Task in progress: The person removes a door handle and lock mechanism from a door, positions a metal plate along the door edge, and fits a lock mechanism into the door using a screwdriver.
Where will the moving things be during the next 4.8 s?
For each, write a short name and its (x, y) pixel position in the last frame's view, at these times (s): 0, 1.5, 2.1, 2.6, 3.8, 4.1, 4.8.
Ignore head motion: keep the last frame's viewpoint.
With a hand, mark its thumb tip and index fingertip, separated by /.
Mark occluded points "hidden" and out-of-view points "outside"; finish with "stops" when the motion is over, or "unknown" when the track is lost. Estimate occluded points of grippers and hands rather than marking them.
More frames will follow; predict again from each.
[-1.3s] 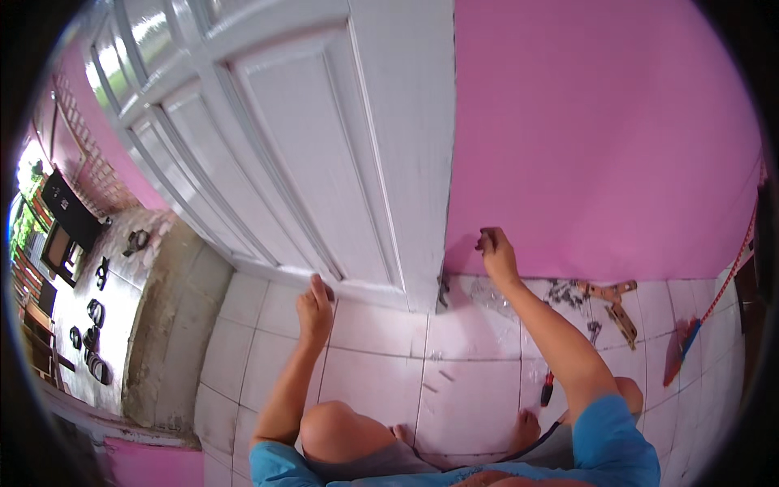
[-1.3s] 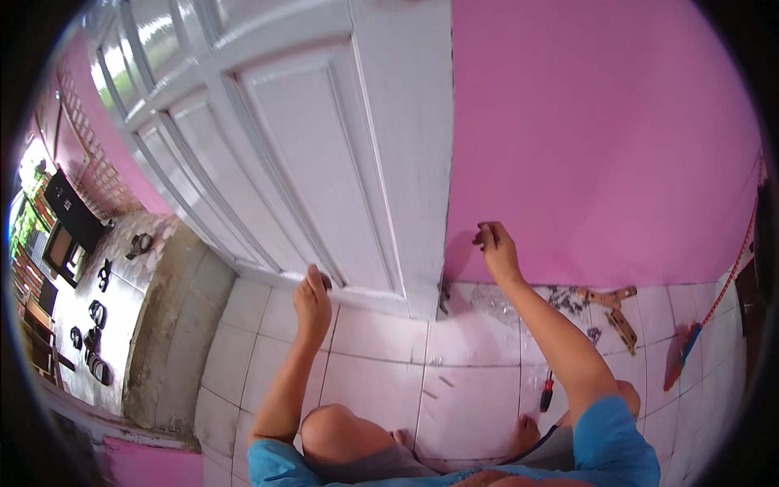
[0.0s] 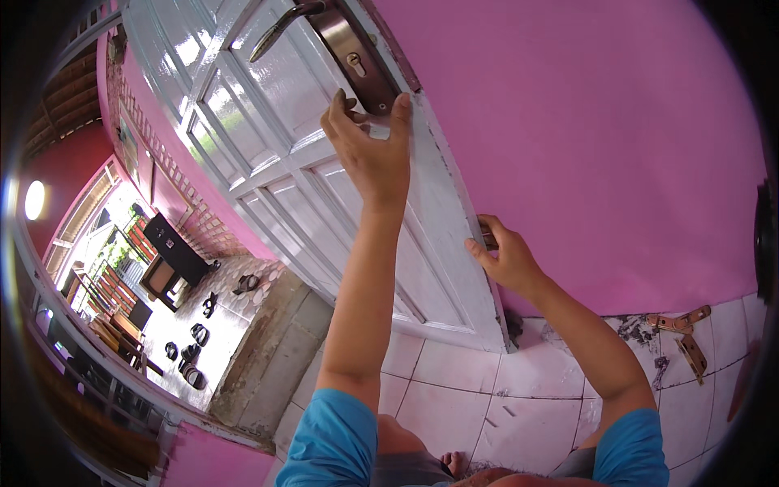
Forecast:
white paneled door with lever handles: (316, 164) (294, 159) (275, 164) (253, 195) (212, 233) (190, 296) (229, 288)
left hand: (411, 98)/(355, 97) (265, 34)/(258, 60) (204, 70)/(226, 99) (130, 117)/(183, 130) (81, 175)/(116, 162) (60, 217)/(81, 199) (228, 326)/(157, 320)
right hand: (470, 242)/(476, 220) (462, 264)/(472, 244) (448, 298)/(457, 275) (419, 345)/(432, 312) (391, 388)/(398, 362) (336, 240)/(331, 234) (132, 122)/(171, 124)

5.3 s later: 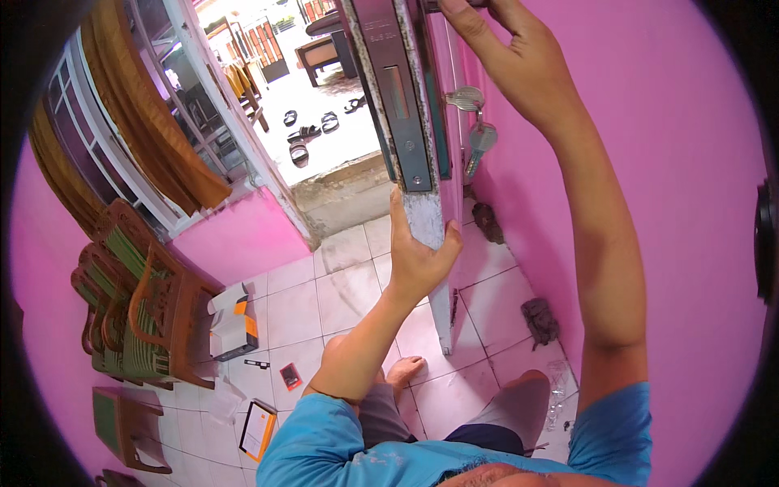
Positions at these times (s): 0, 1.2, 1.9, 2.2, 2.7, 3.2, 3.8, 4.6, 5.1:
white paneled door with lever handles: (420, 158) (445, 133) (442, 132) (443, 128) (450, 128) (459, 128) (461, 132) (475, 138) (476, 139)
bunch of silver keys: (476, 122) (467, 116) (472, 99) (481, 103) (545, 147) stops
left hand: (453, 227)/(414, 186) (460, 220)/(415, 171) (462, 218)/(416, 172) (467, 221)/(422, 175) (470, 219)/(425, 173) (478, 217)/(439, 172) (479, 218)/(436, 174) (501, 219)/(457, 173) (502, 222)/(459, 172)
right hand: outside (470, 104)/(476, 83) (468, 101)/(479, 86) (484, 110)/(494, 88) outside outside (449, 34)/outside outside outside

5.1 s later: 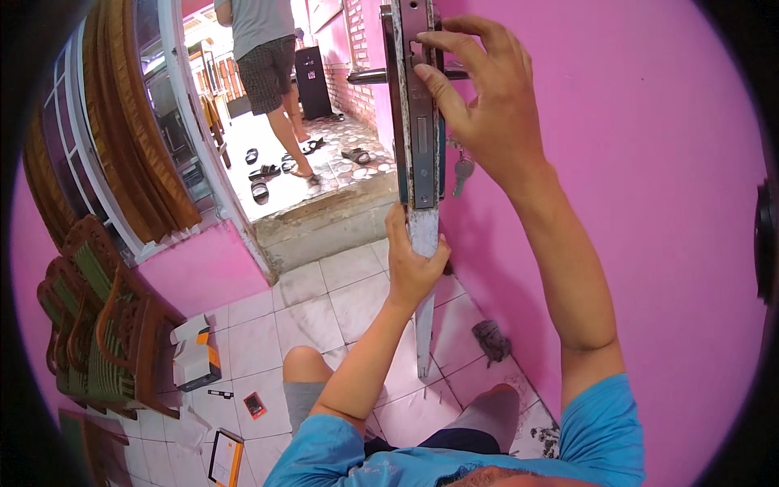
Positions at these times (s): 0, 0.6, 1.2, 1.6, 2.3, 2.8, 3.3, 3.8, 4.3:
white paneled door with lever handles: (421, 177) (427, 178) (458, 183) (460, 193) (469, 194) (465, 251) stops
left hand: (440, 240)/(404, 201) (446, 239)/(406, 201) (423, 88)/(401, 57) (463, 79)/(440, 81) (358, 258)/(348, 276) (298, 368)/(307, 371) (318, 322)/(324, 331) (350, 340)/(339, 344) (352, 342)/(344, 351)
right hand: (429, 71)/(432, 45) (450, 56)/(466, 21) (520, 49)/(498, 49) (531, 58)/(514, 57) (572, 72)/(563, 68) (575, 312)/(572, 304) (510, 460)/(520, 456) (574, 287)/(576, 267) (543, 171)/(534, 135)

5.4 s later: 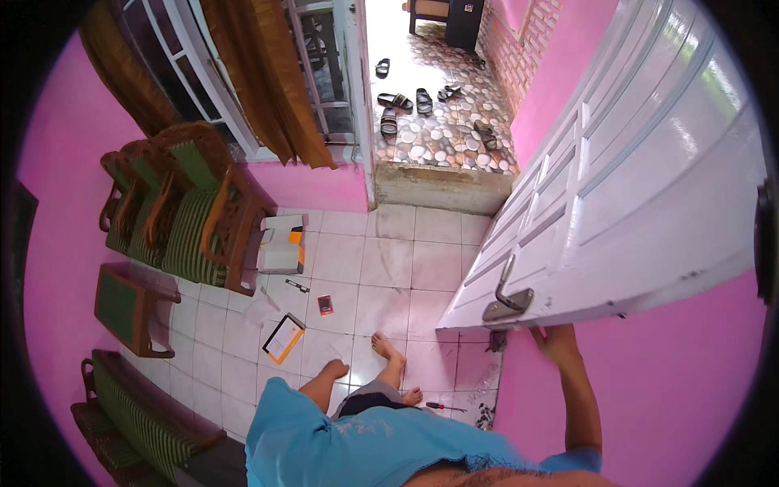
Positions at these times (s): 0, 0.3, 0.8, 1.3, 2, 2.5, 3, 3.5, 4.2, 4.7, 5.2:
white paneled door with lever handles: (590, 219) (568, 181) (503, 151) (483, 113) (459, 81) (447, 85) (444, 65) (444, 62) (441, 52) stops
left hand: (350, 365)/(342, 366) (345, 334)/(343, 341) (323, 349)/(327, 359) (342, 272)/(344, 280) (336, 297)/(336, 307) (399, 107)/(383, 87) (414, 78)/(397, 53) (412, 69)/(402, 47) (401, 66)/(392, 49) (332, 229)/(332, 229) (328, 261)/(327, 267)
right hand: (532, 329)/(533, 314) (480, 285)/(484, 270) (438, 236)/(455, 235) (401, 187)/(417, 190) (375, 138)/(389, 142) (377, 136)/(389, 140) (382, 120)/(395, 121) (385, 106)/(398, 105) stops

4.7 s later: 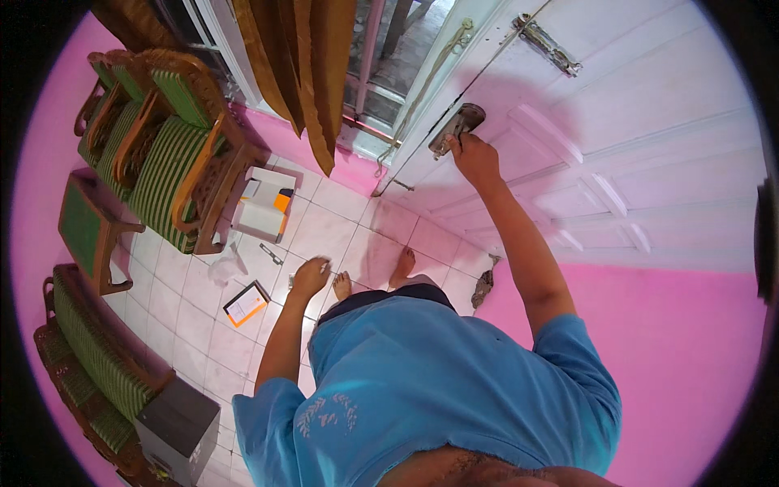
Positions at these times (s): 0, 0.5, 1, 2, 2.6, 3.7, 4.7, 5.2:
left hand: (330, 265)/(330, 261) (314, 281)/(312, 282) (286, 302)/(286, 305) (285, 309)/(289, 315) stops
right hand: (451, 138)/(465, 146) (455, 142)/(470, 150) (463, 151)/(462, 152) (454, 145)/(449, 145) (453, 149)/(449, 150) (451, 146)/(461, 153) (445, 170)/(461, 161) (448, 138)/(463, 147)

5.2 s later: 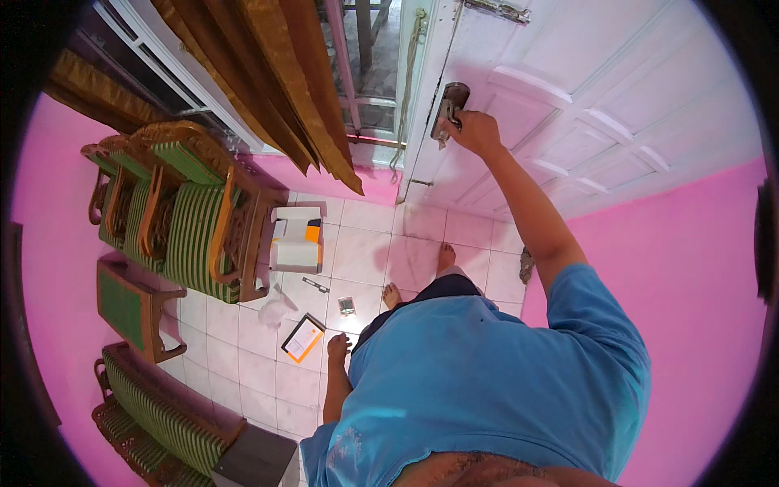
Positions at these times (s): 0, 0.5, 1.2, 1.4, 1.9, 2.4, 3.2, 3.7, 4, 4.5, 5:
white paneled door with lever handles: (566, 110) (566, 110) (566, 110) (566, 110) (566, 110) (566, 110) (566, 110) (566, 110) (567, 107) (569, 126) (555, 157)
left hand: (344, 331)/(347, 334) (347, 335)/(349, 337) (348, 340)/(350, 342) (350, 340)/(353, 343) (345, 321)/(348, 325) (352, 343)/(351, 345) (343, 338)/(348, 341) (344, 331)/(348, 335) (342, 330)/(346, 334) (353, 335)/(355, 339) (348, 314)/(352, 320)
right hand: (444, 123)/(461, 127) (440, 120)/(451, 129) (442, 119)/(451, 130) (444, 118)/(456, 131) (449, 138)/(455, 137) (446, 134)/(439, 134) (439, 133)/(432, 138) (450, 120)/(463, 116) (446, 113)/(453, 128) (450, 144)/(455, 159) (462, 191)/(473, 206)

